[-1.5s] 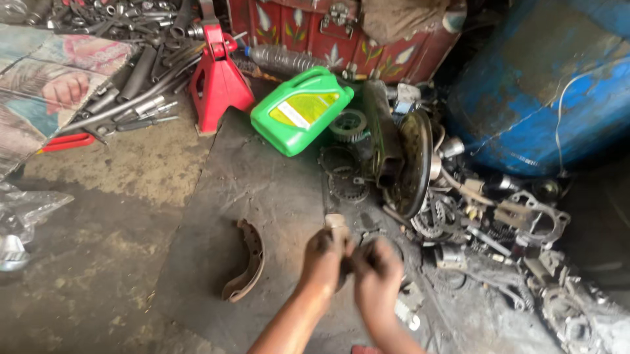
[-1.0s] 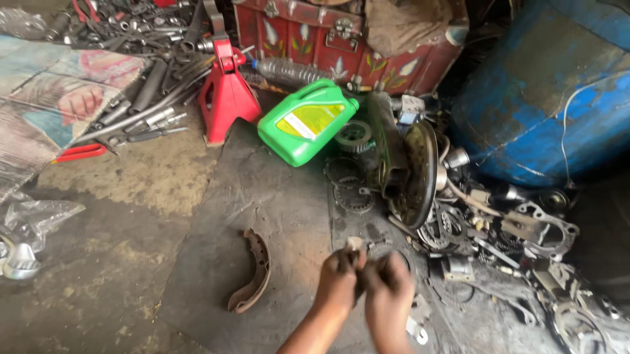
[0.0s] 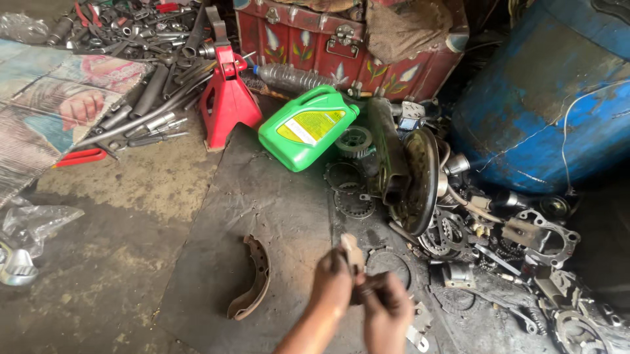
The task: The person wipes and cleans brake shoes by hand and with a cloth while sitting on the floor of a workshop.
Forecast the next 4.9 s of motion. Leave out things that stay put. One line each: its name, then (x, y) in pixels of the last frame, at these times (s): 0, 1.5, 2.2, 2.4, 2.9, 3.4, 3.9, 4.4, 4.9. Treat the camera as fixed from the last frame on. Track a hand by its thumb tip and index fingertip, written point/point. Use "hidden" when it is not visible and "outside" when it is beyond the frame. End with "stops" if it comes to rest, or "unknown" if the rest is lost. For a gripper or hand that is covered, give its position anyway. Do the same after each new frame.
small dark folded piece of sandpaper: (363, 288) (375, 252) (368, 253) (371, 254) (380, 259) (365, 276) (373, 253) (359, 273) hidden
left hand: (339, 244)/(359, 260) (345, 253)/(363, 262) (343, 256)/(358, 266) (336, 252)/(352, 263) (356, 249)/(365, 270) (342, 254)/(359, 265) (346, 254)/(359, 261) (339, 257)/(353, 269) (345, 263)/(364, 274)
right hand: (361, 274)/(365, 283) (371, 259)/(377, 273) (365, 264)/(371, 275) (359, 275)/(366, 286) (369, 273)/(375, 278) (364, 271)/(369, 276) (367, 267)/(372, 276) (358, 275)/(363, 281) (367, 262)/(370, 267)

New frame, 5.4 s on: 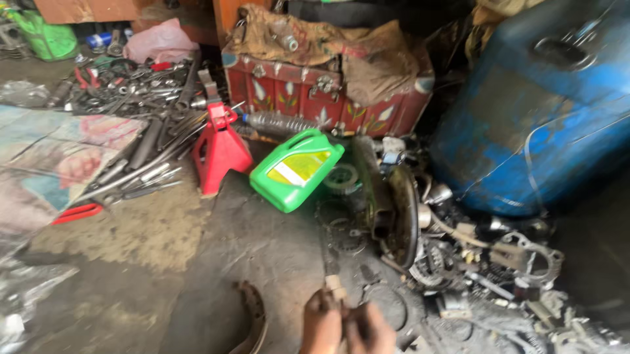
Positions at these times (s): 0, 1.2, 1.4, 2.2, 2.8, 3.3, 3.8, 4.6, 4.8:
curved rusty brake shoe: (338, 295) (340, 304) (332, 304) (345, 314) (332, 299) (343, 306) (333, 301) stops
small dark folded piece of sandpaper: hidden hidden hidden (360, 295) (346, 312) hidden hidden (351, 288) hidden
left hand: (326, 288)/(341, 299) (329, 289)/(346, 297) (319, 299)/(336, 300) (332, 297)/(349, 313) (318, 287)/(337, 299) (332, 299)/(342, 308) (320, 290)/(338, 303) (324, 294)/(340, 298) (319, 287)/(337, 297)

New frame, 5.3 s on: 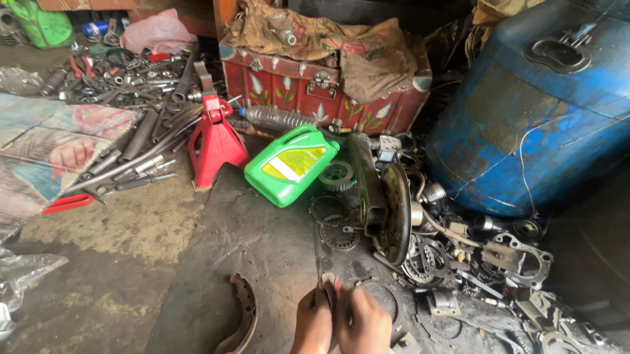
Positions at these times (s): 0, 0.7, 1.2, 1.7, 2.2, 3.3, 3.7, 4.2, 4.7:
curved rusty brake shoe: (330, 297) (333, 288) (342, 296) (350, 305) (341, 301) (321, 305) (322, 310) (311, 309) (313, 300)
small dark folded piece of sandpaper: hidden hidden (353, 282) (360, 279) (358, 281) (342, 284) (335, 285) stops
left hand: (319, 285)/(336, 286) (320, 276)/(336, 289) (335, 286)/(347, 287) (339, 294)/(355, 311) (329, 283)/(345, 297) (311, 278)/(327, 281) (309, 281)/(326, 282) (302, 279)/(316, 279) (305, 271)/(314, 273)
right hand: (335, 295)/(343, 304) (337, 299)/(341, 298) (349, 286)/(356, 292) (357, 277)/(365, 289) (352, 281)/(358, 286) (336, 284)/(345, 284) (332, 288)/(340, 289) (329, 289)/(336, 287) (330, 284)/(338, 285)

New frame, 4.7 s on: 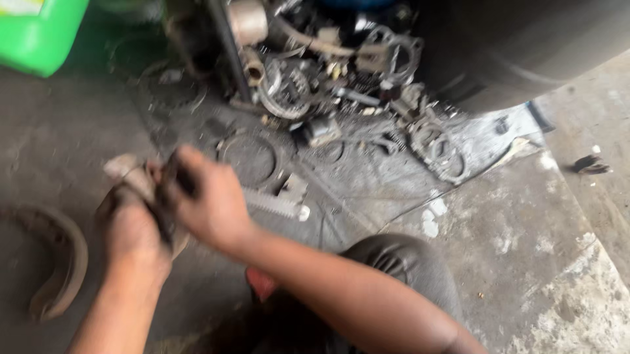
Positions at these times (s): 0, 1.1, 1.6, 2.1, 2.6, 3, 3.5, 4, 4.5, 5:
curved rusty brake shoe: (156, 202) hidden (126, 191) (142, 199) (156, 207) (162, 203) (167, 192) (153, 190) (182, 190) (170, 180)
small dark folded piece of sandpaper: (164, 177) hidden (148, 170) (158, 178) (167, 186) (164, 190) (169, 168) (157, 200) (187, 172) (183, 197)
left hand: (122, 171)/(141, 167) (170, 168)/(192, 159) (110, 178)/(140, 165) (116, 174)/(153, 162) (132, 180)/(156, 176) (132, 177)/(163, 176) (138, 179)/(171, 181) (119, 174)/(157, 176) (153, 180)/(181, 179) (133, 164)/(174, 167)
right hand: (155, 178)/(172, 174) (134, 217)/(142, 211) (151, 181)/(161, 178) (145, 189)/(155, 181) (166, 186)/(185, 190) (159, 191)/(174, 193) (164, 173)/(179, 178) (161, 204)/(177, 205) (182, 174)/(188, 175) (176, 191)/(193, 201)

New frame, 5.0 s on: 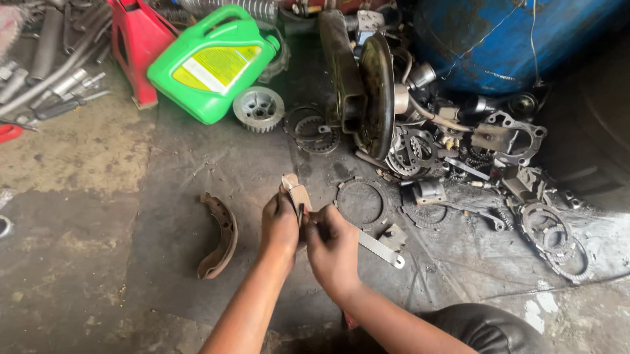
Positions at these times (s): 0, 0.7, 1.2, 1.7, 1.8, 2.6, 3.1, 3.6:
curved rusty brake shoe: (300, 204) (310, 211) (306, 203) (323, 213) (308, 195) (278, 187) (284, 191) (249, 176)
small dark folded piece of sandpaper: (312, 217) (325, 197) (320, 221) (340, 187) (358, 170) (372, 168) (369, 171) (355, 169)
left hand: (283, 187)/(305, 195) (297, 196)/(316, 199) (287, 188)/(311, 203) (304, 199)/(319, 201) (291, 184)/(300, 189) (269, 184)/(262, 188) (275, 187)/(265, 188) (223, 163)/(217, 163)
right hand: (309, 212)/(318, 222) (319, 199)/(331, 210) (317, 214)/(325, 224) (334, 182)/(342, 194) (351, 164)/(362, 183) (363, 163)/(365, 165) (361, 166)/(362, 165) (346, 167)/(353, 179)

